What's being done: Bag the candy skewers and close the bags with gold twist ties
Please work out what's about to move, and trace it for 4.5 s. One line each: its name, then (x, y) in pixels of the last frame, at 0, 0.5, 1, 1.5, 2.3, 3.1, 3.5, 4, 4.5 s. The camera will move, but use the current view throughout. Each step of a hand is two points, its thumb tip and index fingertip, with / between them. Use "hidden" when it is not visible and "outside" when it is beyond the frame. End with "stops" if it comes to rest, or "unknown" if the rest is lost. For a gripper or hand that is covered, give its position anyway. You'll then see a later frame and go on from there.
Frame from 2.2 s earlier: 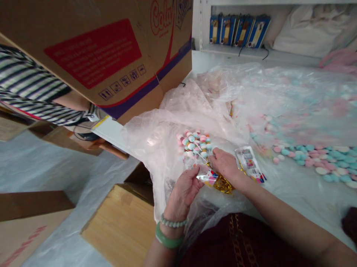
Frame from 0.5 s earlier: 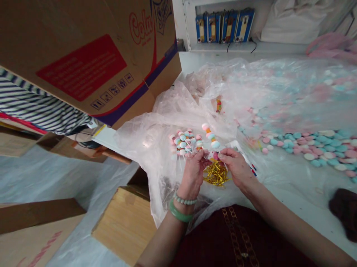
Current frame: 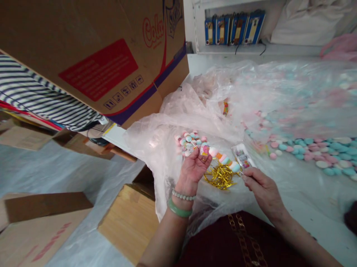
pastel marshmallow candy skewer: (224, 159) (224, 162) (224, 162) (221, 161) (216, 160) (218, 159) (214, 162) (211, 166) (212, 162)
clear printed candy bag: (200, 151) (201, 151) (204, 153) (207, 153) (207, 148) (204, 147) (205, 148) (198, 154) (198, 150)
left hand: (197, 149)/(200, 148) (198, 146)/(197, 145) (203, 149)/(203, 150) (210, 151)/(211, 151) (207, 148)/(214, 153) (206, 144)/(208, 142) (208, 147)/(209, 146) (202, 147)/(204, 150) (201, 144)/(206, 148)
right hand: (243, 176)/(243, 182) (251, 180)/(245, 177) (245, 176)/(245, 181) (237, 176)/(238, 183) (228, 175)/(228, 178) (230, 172)/(230, 176) (223, 175)/(227, 177) (225, 177)/(227, 182) (224, 176)/(227, 181)

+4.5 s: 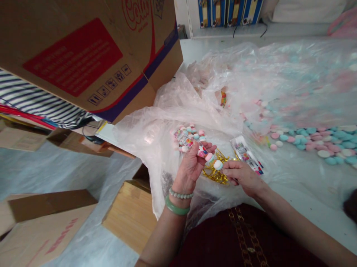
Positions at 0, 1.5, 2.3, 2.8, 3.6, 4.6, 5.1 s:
pastel marshmallow candy skewer: (210, 158) (213, 156) (213, 158) (214, 155) (213, 157) (214, 153) (219, 152)
clear printed candy bag: (195, 146) (200, 145) (198, 148) (199, 146) (202, 148) (202, 146) (208, 144)
left hand: (198, 140)/(203, 143) (203, 141)/(210, 146) (199, 142)/(203, 143) (205, 143)/(207, 144) (209, 144)/(214, 149) (206, 142)/(204, 141) (217, 140)/(217, 146)
right hand: (222, 171)/(226, 176) (225, 173)/(227, 173) (226, 170)/(229, 174) (230, 166)/(229, 173) (225, 169)/(228, 171) (229, 164)/(227, 170) (230, 164)/(232, 171)

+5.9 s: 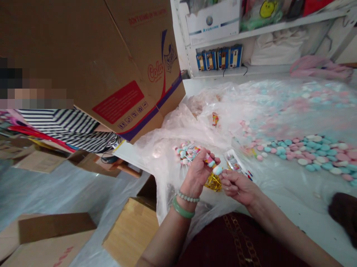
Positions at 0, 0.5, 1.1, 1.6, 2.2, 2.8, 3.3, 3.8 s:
pastel marshmallow candy skewer: (210, 162) (209, 161) (203, 157) stops
left hand: (207, 147)/(208, 153) (208, 149)/(209, 157) (203, 149)/(207, 155) (204, 149)/(202, 148) (206, 149)/(207, 153) (211, 155)/(209, 161) (219, 164)/(217, 167) (213, 157)/(218, 161)
right hand: (221, 176)/(224, 179) (221, 173)/(221, 178) (215, 171)/(216, 174) (215, 173)/(216, 175) (212, 170)/(214, 171) (219, 168)/(216, 159) (220, 168)/(213, 164) (217, 170)/(213, 165)

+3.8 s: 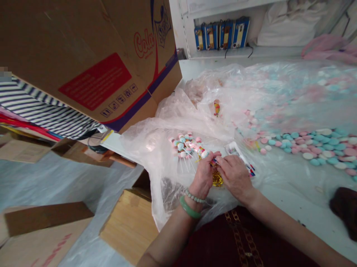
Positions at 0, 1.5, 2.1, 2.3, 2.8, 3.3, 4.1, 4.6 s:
pastel marshmallow candy skewer: (200, 151) (208, 149) (214, 152) (207, 148) (204, 151) (213, 153) stops
clear printed candy bag: (200, 151) (209, 148) (215, 151) (208, 147) (205, 149) (213, 151) stops
gold twist tie: hidden hidden hidden hidden hidden (225, 157) (228, 156) (221, 164)
left hand: (215, 151)/(220, 155) (210, 161)/(209, 166) (215, 163)/(214, 169) (209, 161)/(209, 165) (206, 162)/(206, 167) (214, 164)/(213, 169) stops
right hand: (219, 166)/(214, 160) (231, 167)/(231, 170) (230, 162)/(232, 164) (232, 162)/(229, 164) (225, 161)/(224, 165) (226, 160)/(228, 159) (228, 159)/(229, 155) (224, 167)/(223, 170)

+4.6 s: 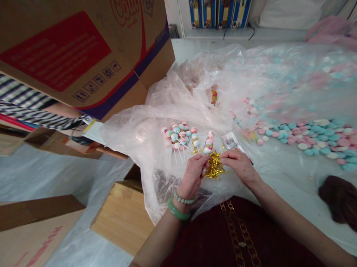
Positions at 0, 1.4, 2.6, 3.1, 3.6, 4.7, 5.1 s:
pastel marshmallow candy skewer: (209, 144) (233, 166) (181, 175) (164, 202) (141, 194) hidden hidden
clear printed candy bag: (209, 142) (235, 166) (180, 177) (164, 203) (141, 194) hidden hidden
clear printed candy bag: hidden hidden hidden hidden (233, 146) (238, 151) (218, 156)
left hand: (211, 155)/(208, 162) (222, 171)/(220, 174) (182, 185)/(187, 166) unknown
right hand: (221, 159)/(219, 161) (218, 173)/(215, 168) (185, 171)/(189, 173) (174, 204)/(178, 205) (238, 151)/(241, 150) (249, 147)/(244, 147) (220, 156)/(222, 158)

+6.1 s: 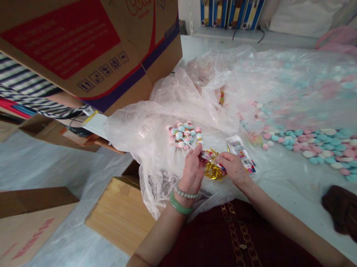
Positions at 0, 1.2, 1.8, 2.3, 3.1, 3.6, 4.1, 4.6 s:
clear printed candy bag: (210, 158) (176, 151) (180, 145) (185, 140) (190, 145) (192, 144) (196, 141) (195, 141)
pastel marshmallow candy skewer: (199, 136) (198, 136) (214, 136) (213, 147) (210, 155) (210, 153) (211, 151) (205, 152)
left hand: (203, 144)/(203, 148) (170, 150)/(170, 150) (174, 145)/(174, 143) (181, 140)/(181, 140) (186, 140)/(186, 139) (193, 142)/(193, 142) (200, 142)/(200, 144) (202, 143)/(204, 146)
right hand: (216, 157)/(217, 165) (204, 146)/(204, 148) (225, 149)/(228, 152) (230, 160)/(231, 165) (227, 164)/(230, 171) (225, 164)/(223, 167) (224, 163)/(222, 167) (213, 165)/(216, 168)

